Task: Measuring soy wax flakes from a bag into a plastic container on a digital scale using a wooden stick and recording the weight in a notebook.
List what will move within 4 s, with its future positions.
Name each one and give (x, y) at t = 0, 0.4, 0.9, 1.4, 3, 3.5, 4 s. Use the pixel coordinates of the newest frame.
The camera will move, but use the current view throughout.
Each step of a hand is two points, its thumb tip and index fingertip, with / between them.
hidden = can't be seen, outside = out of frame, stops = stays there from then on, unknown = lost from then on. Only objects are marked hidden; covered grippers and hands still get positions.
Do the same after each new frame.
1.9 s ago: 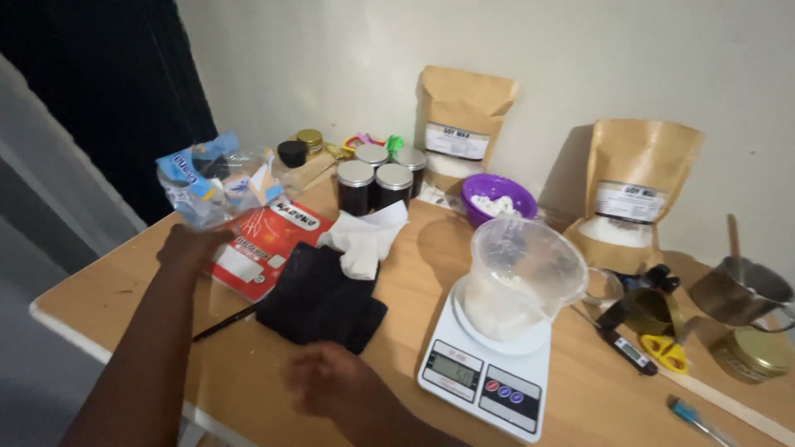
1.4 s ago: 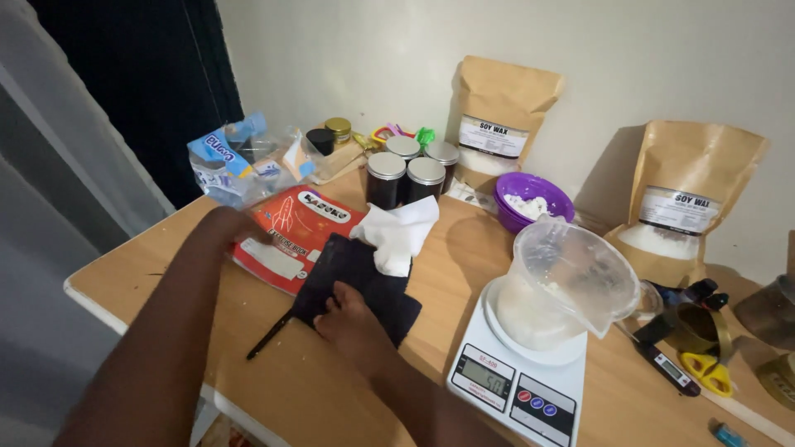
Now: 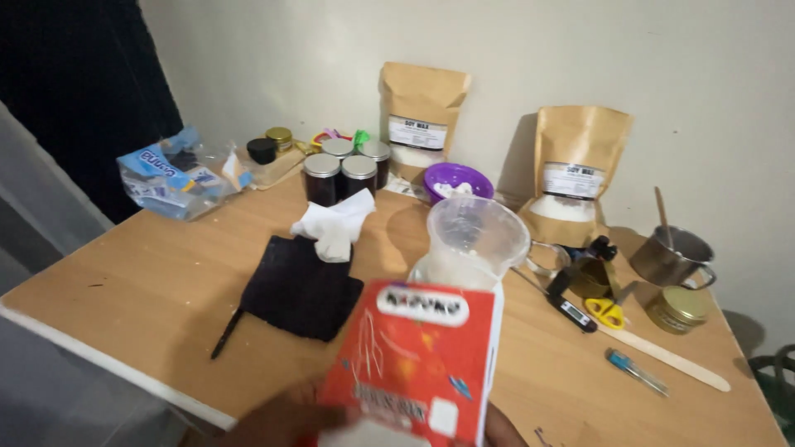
red-covered notebook: (412, 370) (517, 395) (670, 432) (660, 437) outside outside outside

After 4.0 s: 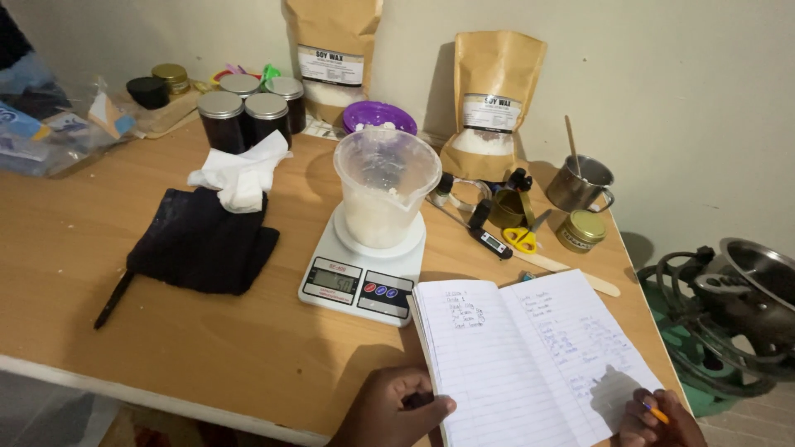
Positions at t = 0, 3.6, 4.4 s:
orange pen: (657, 413) (589, 397) (552, 374)
left hand: (450, 403)/(440, 413) (467, 428)/(453, 428) (466, 424)/(456, 425)
right hand: (664, 388)/(656, 403) (527, 371)/(525, 380) (476, 366)/(500, 375)

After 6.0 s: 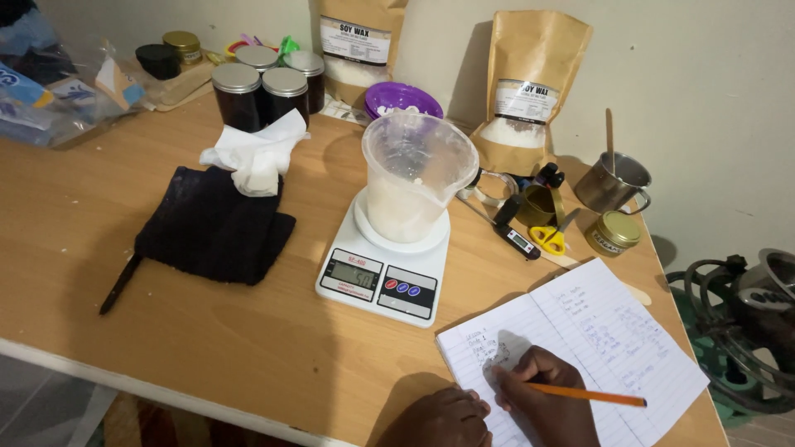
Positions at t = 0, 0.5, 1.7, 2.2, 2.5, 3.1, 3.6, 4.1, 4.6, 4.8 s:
orange pen: (573, 392) (573, 389) (608, 373) (588, 342) (591, 353) (584, 360) (587, 361) (586, 360) (581, 363) (600, 358)
left hand: (491, 436)/(482, 430) (488, 439)/(478, 433) (488, 433)/(481, 432) (488, 423)/(480, 418) (491, 433)/(491, 397) (498, 440)/(495, 404) stops
right hand: (490, 370)/(521, 391) (496, 368)/(529, 389) (541, 348)/(568, 362) (516, 330)/(537, 332) (519, 332)/(539, 342) (511, 346)/(541, 364) (516, 345)/(544, 363) (514, 346)/(540, 363) (513, 344)/(541, 364) (525, 347)/(555, 365)

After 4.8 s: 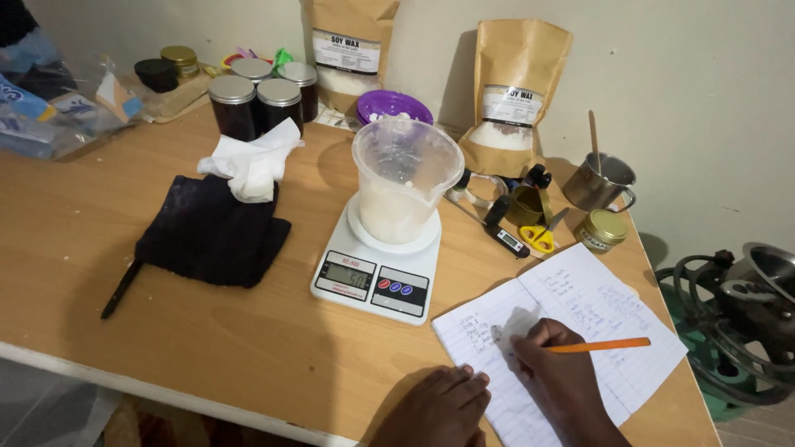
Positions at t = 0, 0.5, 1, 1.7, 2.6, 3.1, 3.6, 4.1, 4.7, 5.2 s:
orange pen: (581, 346) (557, 359) (557, 362) (561, 359) (564, 359) (564, 358) (571, 357) stops
right hand: (511, 338)/(539, 354) (491, 348)/(517, 365) (488, 350)/(516, 367) (492, 350)/(521, 368) (496, 349)/(526, 368) (496, 346)/(524, 366) (503, 342)/(530, 362) (503, 342)/(533, 362) (508, 342)/(540, 362) (499, 345)/(536, 367)

